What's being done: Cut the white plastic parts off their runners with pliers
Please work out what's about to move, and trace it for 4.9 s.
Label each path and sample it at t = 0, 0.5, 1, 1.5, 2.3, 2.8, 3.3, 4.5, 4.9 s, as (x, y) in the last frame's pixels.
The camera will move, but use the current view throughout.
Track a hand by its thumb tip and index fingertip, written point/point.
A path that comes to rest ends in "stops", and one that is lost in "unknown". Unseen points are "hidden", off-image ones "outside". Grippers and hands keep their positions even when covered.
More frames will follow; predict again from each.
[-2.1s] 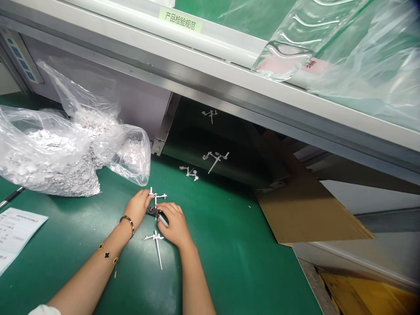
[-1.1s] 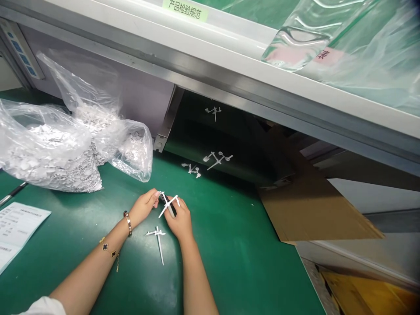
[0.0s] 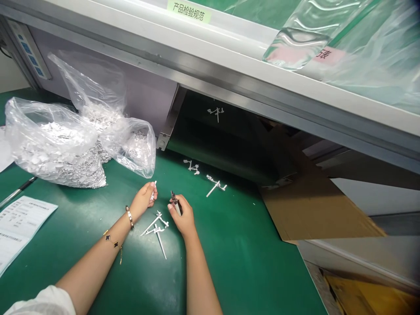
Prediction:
small black-handled cutting pliers: (175, 202) (193, 197) (201, 198) (198, 195) (188, 194) (211, 192) (205, 205) (116, 272) (121, 262)
white plastic runner: (156, 221) (175, 205) (180, 197) (175, 193) (151, 206) stops
white plastic runner: (216, 185) (216, 185) (216, 185) (216, 185) (216, 185) (217, 187) (213, 198) (119, 244) (111, 238)
handful of small white plastic parts: (153, 190) (151, 194) (158, 203) (152, 197) hidden hidden hidden hidden hidden
left hand: (156, 182)/(156, 192) (154, 189)/(157, 187) (164, 189)/(160, 200) (156, 183)/(162, 189) (143, 175)/(145, 183) (106, 209)/(108, 219) (100, 219)/(106, 228) (111, 237)/(114, 235) (97, 233)/(101, 242)
right hand: (169, 204)/(169, 202) (181, 197)/(183, 196) (189, 195)/(194, 196) (185, 196)/(188, 194) (184, 197)/(183, 193) (205, 194)/(210, 189) (198, 208)/(207, 200) (109, 279)/(112, 257) (119, 269)/(120, 252)

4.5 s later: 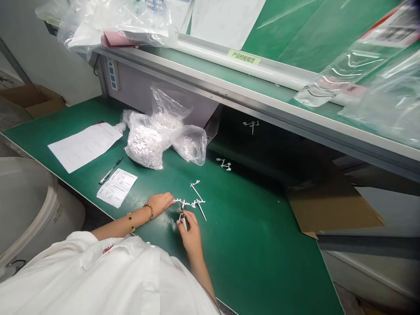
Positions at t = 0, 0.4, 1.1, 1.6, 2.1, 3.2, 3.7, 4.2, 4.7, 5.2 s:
small black-handled cutting pliers: (183, 219) (181, 217) (179, 218) (178, 215) (179, 214) (192, 215) (193, 216) (188, 217) (185, 218) (182, 219)
white plastic runner: (184, 204) (180, 199) (182, 203) (184, 203) (185, 199) (185, 200) (178, 207) (178, 205) (183, 212) (184, 216)
left hand: (174, 201)/(174, 201) (169, 196)/(168, 203) (171, 197)/(168, 208) (173, 197)/(170, 208) (174, 196)/(171, 207) (172, 194)/(173, 194) (171, 199)/(168, 199) (175, 202)/(169, 208) (176, 203)/(173, 209) (177, 206)/(174, 211)
right hand: (180, 221)/(179, 211) (180, 220)/(179, 211) (180, 219)/(178, 212) (180, 219)/(180, 209) (182, 218)/(179, 212) (186, 215)/(186, 204) (186, 219)/(185, 210) (185, 220)/(183, 215) (181, 221)/(177, 214) (180, 222)/(176, 213)

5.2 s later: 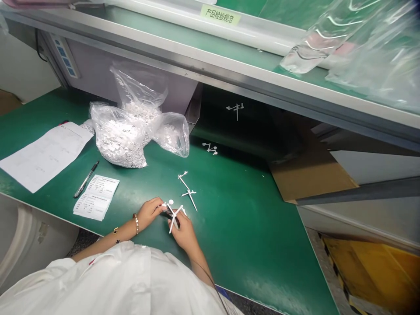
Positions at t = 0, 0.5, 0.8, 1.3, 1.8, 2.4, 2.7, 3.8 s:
small black-handled cutting pliers: (172, 218) (180, 221) (181, 212) (172, 216) (198, 210) (183, 212) (181, 211) (176, 217)
white plastic runner: (174, 214) (178, 220) (171, 219) (161, 224) (180, 207) (165, 204) stops
left hand: (165, 206)/(163, 211) (169, 212)/(164, 217) (167, 206)/(162, 210) (155, 198)/(157, 196) (153, 198)/(155, 198) (170, 212)/(176, 211) (169, 211)/(170, 215) (167, 208)/(166, 215)
right hand: (171, 221)/(166, 213) (177, 222)/(170, 216) (184, 217)/(180, 211) (171, 219)/(168, 214) (190, 210)/(188, 209) (174, 211)/(172, 207) (171, 212)/(171, 206) (176, 221)/(169, 215)

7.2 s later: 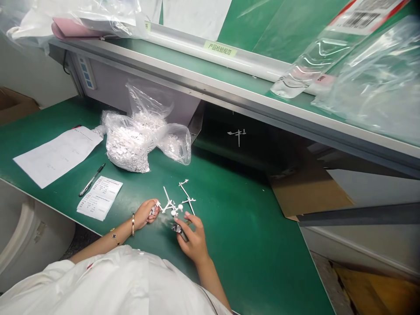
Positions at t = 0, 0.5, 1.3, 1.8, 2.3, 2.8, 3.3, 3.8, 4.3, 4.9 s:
small black-handled cutting pliers: (182, 232) (166, 221) (166, 218) (168, 217) (164, 217) (164, 216) (167, 221) (164, 231) (158, 235) (158, 236)
white plastic runner: (170, 204) (167, 199) (169, 200) (170, 203) (169, 201) (169, 202) (149, 197) (138, 181) (138, 181) (142, 183)
handful of small white plastic parts: (153, 210) (154, 212) (157, 212) hidden hidden hidden (155, 218) (150, 223) (132, 198) hidden
left hand: (159, 201)/(157, 209) (157, 198)/(155, 209) (159, 200)/(157, 210) (160, 199)/(158, 210) (160, 199)/(157, 210) (160, 199)/(158, 211) (161, 202)/(157, 214) (154, 209)/(155, 220) (137, 185)/(137, 193) (143, 186)/(141, 192)
right hand: (182, 230)/(175, 221) (166, 224)/(164, 221) (167, 217)/(167, 213) (167, 218)/(166, 218) (165, 220)/(165, 218) (167, 222)/(165, 218) (167, 228)/(166, 226) (161, 236)/(161, 234) (158, 239)/(157, 237) (157, 240)/(157, 237)

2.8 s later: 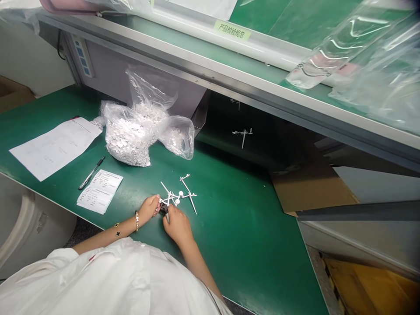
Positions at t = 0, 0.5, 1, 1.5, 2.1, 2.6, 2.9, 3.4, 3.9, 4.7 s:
small black-handled cutting pliers: (165, 210) (168, 215) (164, 224) (159, 228) (159, 230) (163, 224) (161, 222) (160, 222) (162, 223) (163, 208)
white plastic runner: (170, 196) (149, 191) (139, 175) (139, 175) (143, 177) (157, 205) (157, 206) (155, 208) (155, 208) (152, 205)
handful of small white plastic parts: hidden (155, 212) (151, 216) (133, 192) hidden hidden hidden hidden hidden (142, 218)
left hand: (161, 194)/(159, 205) (162, 196)/(158, 208) (155, 203)/(156, 214) (138, 179)/(137, 187) (144, 180)/(141, 186) (153, 210)/(151, 212) (153, 212)/(153, 214) (155, 213)/(154, 216) (159, 212)/(155, 218) (150, 207)/(151, 210)
right hand: (168, 216)/(166, 212) (167, 222)/(166, 219) (162, 230)/(162, 227) (158, 232)/(158, 231) (157, 233)/(157, 230) (160, 232)/(157, 224) (159, 231)/(155, 222) (161, 230)/(156, 225) (163, 230)/(162, 228) (161, 217)/(159, 204)

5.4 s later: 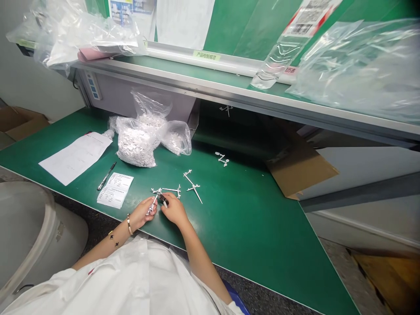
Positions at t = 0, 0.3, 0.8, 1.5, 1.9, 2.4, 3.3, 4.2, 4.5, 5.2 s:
small black-handled cutting pliers: (163, 200) (176, 207) (176, 214) (175, 212) (175, 213) (176, 216) (180, 212) stops
white plastic runner: (156, 195) (167, 188) (174, 194) (177, 208) (179, 211) (178, 213) (172, 201) stops
handful of small white plastic parts: (150, 210) (153, 206) (162, 210) hidden hidden hidden hidden hidden hidden hidden
left hand: (156, 196)/(156, 203) (158, 196)/(158, 201) (167, 197)/(167, 202) (167, 204)/(164, 208) (167, 206)/(165, 210) (168, 208)/(165, 210) (163, 195)/(163, 198) (164, 198)/(163, 200) stops
right hand: (164, 207)/(158, 196) (169, 202)/(163, 192) (171, 209)/(167, 197) (177, 220)/(173, 216) (176, 221)/(172, 220) (177, 222)/(171, 220) (180, 214)/(179, 207) stops

